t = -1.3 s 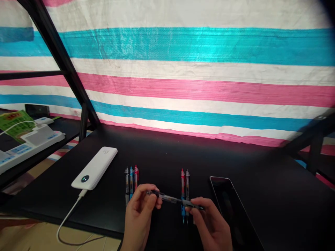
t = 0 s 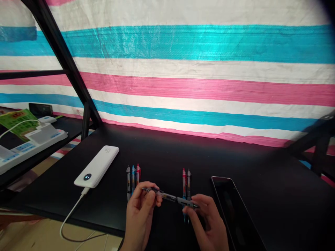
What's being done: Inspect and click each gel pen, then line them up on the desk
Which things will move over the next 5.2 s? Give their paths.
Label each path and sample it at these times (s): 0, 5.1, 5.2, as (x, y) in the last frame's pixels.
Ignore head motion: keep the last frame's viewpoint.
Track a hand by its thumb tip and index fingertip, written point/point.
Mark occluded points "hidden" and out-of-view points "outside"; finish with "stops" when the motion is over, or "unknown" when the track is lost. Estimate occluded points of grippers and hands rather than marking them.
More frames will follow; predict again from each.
gray gel pen: (171, 198) (144, 185) (144, 185)
left hand: (154, 189)/(153, 186) (176, 202)/(186, 202) (177, 199)/(185, 199)

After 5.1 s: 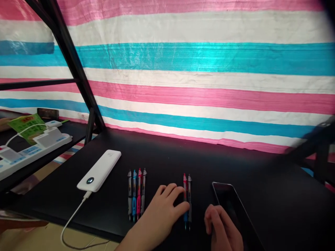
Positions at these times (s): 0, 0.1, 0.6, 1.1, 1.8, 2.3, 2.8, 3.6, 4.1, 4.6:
red gel pen with blue grip: (185, 199) (184, 199) (179, 205) (178, 210) (178, 206) (178, 208) (176, 207) (172, 208) stops
left hand: (177, 208)/(187, 209) (178, 205)/(186, 205) (168, 196)/(180, 201) (169, 204)/(174, 214) (162, 201)/(163, 199) (164, 202)/(163, 201) (158, 201)/(159, 199) (154, 202)/(157, 199) stops

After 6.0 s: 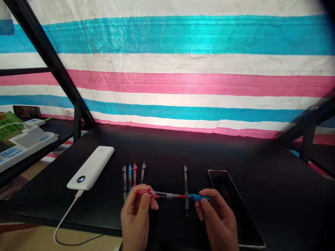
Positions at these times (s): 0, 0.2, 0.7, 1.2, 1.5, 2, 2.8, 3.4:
left hand: (146, 191)/(149, 189) (144, 190)/(148, 189) (145, 191)/(148, 190) (145, 190)/(148, 189) (148, 192)/(150, 190) (154, 190)/(156, 190) (152, 191)/(153, 190) (150, 191)/(151, 189)
right hand: (203, 196)/(200, 195) (209, 196)/(205, 194) (212, 197)/(209, 196) (207, 198)/(203, 197) (201, 198)/(199, 198) (193, 198)/(191, 210) (190, 201)/(189, 203) (188, 203)/(189, 198)

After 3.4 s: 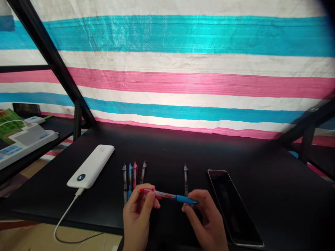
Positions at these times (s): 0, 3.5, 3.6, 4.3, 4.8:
red gel pen with blue grip: (169, 196) (148, 187) (147, 183) (144, 187) (149, 172)
left hand: (150, 190)/(151, 188) (158, 162)/(153, 155) (155, 160)/(151, 153) (150, 168)/(154, 160) (186, 200)/(192, 198)

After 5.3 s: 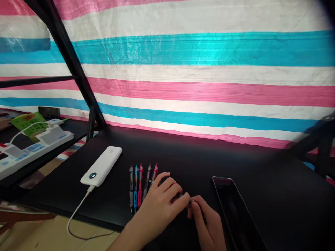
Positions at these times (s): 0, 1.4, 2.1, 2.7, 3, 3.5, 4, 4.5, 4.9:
gray gel pen: (181, 197) (182, 196) (178, 192) (176, 192) (175, 192) (175, 192) (178, 193) stops
left hand: (182, 195)/(188, 197) (164, 190)/(163, 188) (160, 189)/(158, 186) (159, 189)/(156, 187) (157, 189)/(156, 186) (156, 189)/(154, 187) (155, 189)/(154, 185) (154, 189)/(154, 185) (158, 188)/(158, 185)
right hand: (193, 200)/(190, 218) (198, 200)/(196, 206) (199, 197)/(195, 203) (198, 199)/(193, 209) (198, 198)/(193, 208) (196, 199)/(194, 202) (215, 202)/(214, 202) (218, 205)/(217, 204) (201, 203)/(200, 202)

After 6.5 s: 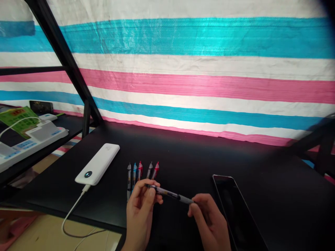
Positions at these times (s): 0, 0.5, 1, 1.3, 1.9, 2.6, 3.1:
gray gel pen: (173, 195) (173, 195) (172, 199) (174, 195) (161, 190) (164, 192) (168, 196)
left hand: (153, 188)/(152, 183) (153, 188)/(152, 184) (156, 189)/(153, 184) (160, 186)/(156, 177) (160, 173)/(155, 156) (165, 173)/(161, 160) (170, 177)/(167, 167)
right hand: (193, 201)/(191, 207) (191, 201)/(189, 203) (190, 204)/(190, 223) stops

